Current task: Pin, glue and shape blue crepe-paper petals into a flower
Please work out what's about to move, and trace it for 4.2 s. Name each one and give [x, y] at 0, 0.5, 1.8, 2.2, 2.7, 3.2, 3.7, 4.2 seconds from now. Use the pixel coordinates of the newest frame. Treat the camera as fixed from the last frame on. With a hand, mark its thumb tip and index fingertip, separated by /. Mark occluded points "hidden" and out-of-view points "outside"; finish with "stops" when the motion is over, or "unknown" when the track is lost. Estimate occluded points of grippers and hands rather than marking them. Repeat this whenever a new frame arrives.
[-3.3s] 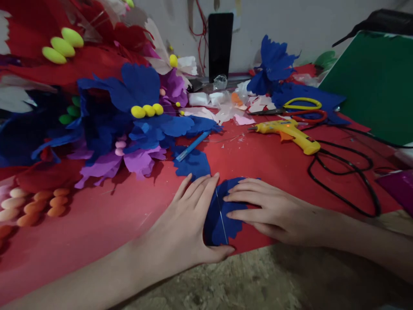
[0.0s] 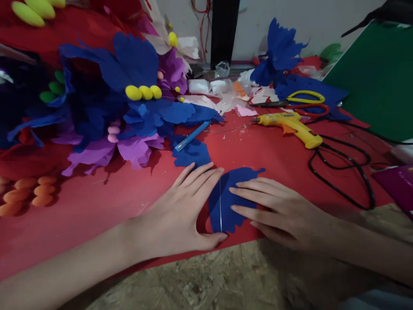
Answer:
yellow hot glue gun: [292, 124] [292, 124] [304, 103] [277, 156] [265, 170] [265, 171] [269, 162] [275, 150]
left hand: [226, 237]/[224, 174] [226, 237]/[224, 174] [224, 236]/[225, 178] [226, 237]/[224, 175] [227, 238]/[223, 177] [227, 239]/[225, 178] [228, 239]/[226, 178] [227, 240]/[218, 199]
right hand: [254, 223]/[231, 213] [255, 224]/[232, 212] [307, 129]/[312, 114] [270, 187]/[282, 152] [266, 191]/[284, 183] [268, 190]/[280, 181] [274, 181]/[286, 175] [275, 168]/[283, 159]

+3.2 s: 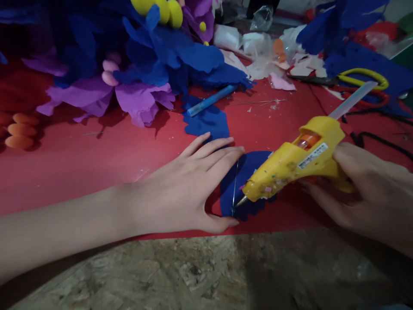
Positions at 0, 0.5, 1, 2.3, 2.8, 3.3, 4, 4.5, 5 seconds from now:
yellow hot glue gun: [303, 156] [309, 146] [318, 134] [302, 155] [295, 160] [302, 145] [296, 155] [299, 148] [306, 136]
blue crepe-paper petal: [241, 181] [247, 188] [249, 186] [244, 180] [241, 181] [247, 188] [244, 186] [246, 188] [249, 185]
left hand: [236, 226]/[245, 157] [238, 226]/[247, 157] [237, 226]/[232, 179] [235, 224]/[220, 194] [235, 225]/[220, 194] [237, 224]/[223, 192] [236, 224]/[227, 187] stops
right hand: [304, 181]/[321, 173] [313, 170]/[329, 167] [313, 156]/[324, 147] [291, 191]/[322, 170] [287, 191]/[317, 170] [287, 176]/[335, 171] [282, 183]/[330, 174] [283, 178]/[332, 169] [283, 168]/[336, 162]

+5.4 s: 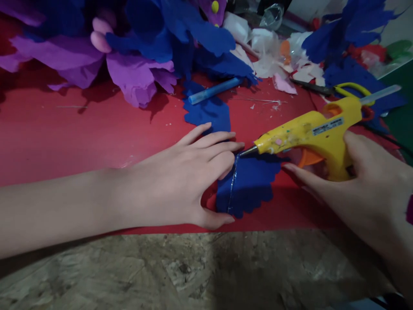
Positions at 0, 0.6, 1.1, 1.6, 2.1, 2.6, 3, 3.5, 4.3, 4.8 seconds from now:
yellow hot glue gun: [319, 133] [312, 133] [298, 139] [311, 132] [304, 124] [294, 132] [290, 131] [361, 101] [344, 114] [349, 122]
blue crepe-paper petal: [247, 183] [246, 182] [248, 183] [249, 182] [253, 180] [261, 184] stops
blue crepe-paper petal: [208, 113] [208, 113] [208, 113] [208, 113] [208, 113] [220, 122] [227, 108] [228, 110] [210, 75] [262, 97]
thin metal wire: [233, 183] [233, 183] [234, 182] [235, 181] [237, 182] [246, 188] stops
left hand: [229, 220]/[226, 179] [227, 219]/[215, 188] [227, 222]/[216, 188] [228, 226]/[216, 188] [230, 230]/[217, 190] [210, 133]/[214, 135] [208, 160]/[236, 173] [215, 143]/[237, 146] [220, 80]/[216, 84] unknown
right hand: [283, 166]/[336, 164] [289, 161]/[323, 151] [301, 161]/[327, 133] [313, 147]/[365, 123] [313, 147]/[322, 123] [305, 155]/[312, 130] [295, 153]/[315, 127] [374, 121]/[381, 104] [347, 115]/[364, 115] unknown

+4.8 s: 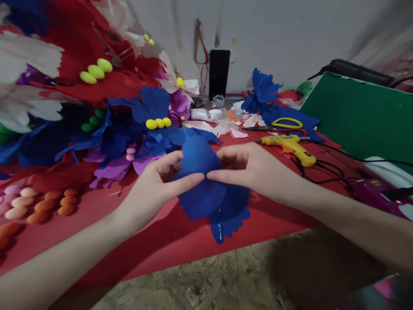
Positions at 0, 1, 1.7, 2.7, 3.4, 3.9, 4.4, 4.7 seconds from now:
blue crepe-paper petal: [201, 177] [234, 201] [229, 207] [225, 205] [225, 203] [226, 204] [230, 205] [231, 206]
left hand: [206, 179]/[207, 165] [205, 210]/[216, 212] [204, 209]/[214, 214] [205, 205]/[213, 215] [206, 207]/[212, 215] [200, 215]/[215, 217] [225, 264]/[226, 211] [228, 252]/[225, 202]
right hand: [207, 177]/[206, 174] [242, 157]/[232, 181] [229, 185]/[226, 188] [227, 184]/[225, 184] [226, 184]/[226, 184] [226, 184]/[226, 184] stops

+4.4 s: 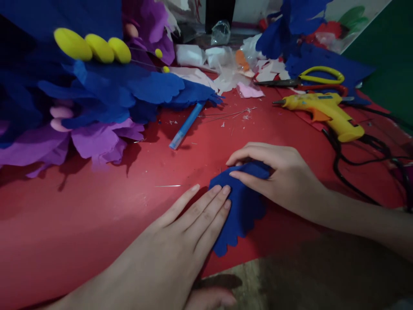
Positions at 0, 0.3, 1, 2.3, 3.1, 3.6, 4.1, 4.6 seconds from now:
blue crepe-paper petal: [239, 207] [239, 206] [238, 202] [248, 224] [240, 222] [255, 208] [275, 183] [283, 166]
left hand: [230, 295]/[229, 211] [235, 280]/[229, 198] [219, 185]/[209, 158] [242, 194]/[244, 207] [243, 196]/[238, 219] [243, 198]/[242, 236] [240, 191]/[237, 226] [241, 185]/[243, 206]
right hand: [233, 171]/[230, 170] [236, 170]/[229, 169] [249, 167]/[242, 166] [245, 189]/[244, 195] [246, 183]/[244, 185] [254, 178]/[254, 181] [274, 151]/[275, 152] [287, 129]/[291, 136]

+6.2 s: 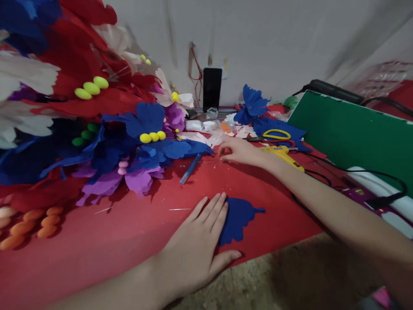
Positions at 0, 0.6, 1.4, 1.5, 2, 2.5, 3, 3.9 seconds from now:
blue crepe-paper petal: [236, 218] [229, 219] [228, 231] [228, 231] [229, 229] stops
thin metal wire: hidden hidden [218, 232] [218, 232] [220, 229] [221, 225] stops
left hand: [241, 255]/[228, 208] [209, 222]/[216, 206] [202, 232]/[216, 239] [200, 235]/[218, 242] [202, 239]/[223, 247] stops
right hand: [219, 158]/[221, 157] [227, 156]/[222, 158] [226, 209]/[223, 214] [226, 211]/[223, 214] [227, 211]/[224, 214] [227, 201]/[225, 202] [226, 203]/[227, 205] [227, 203]/[228, 204]

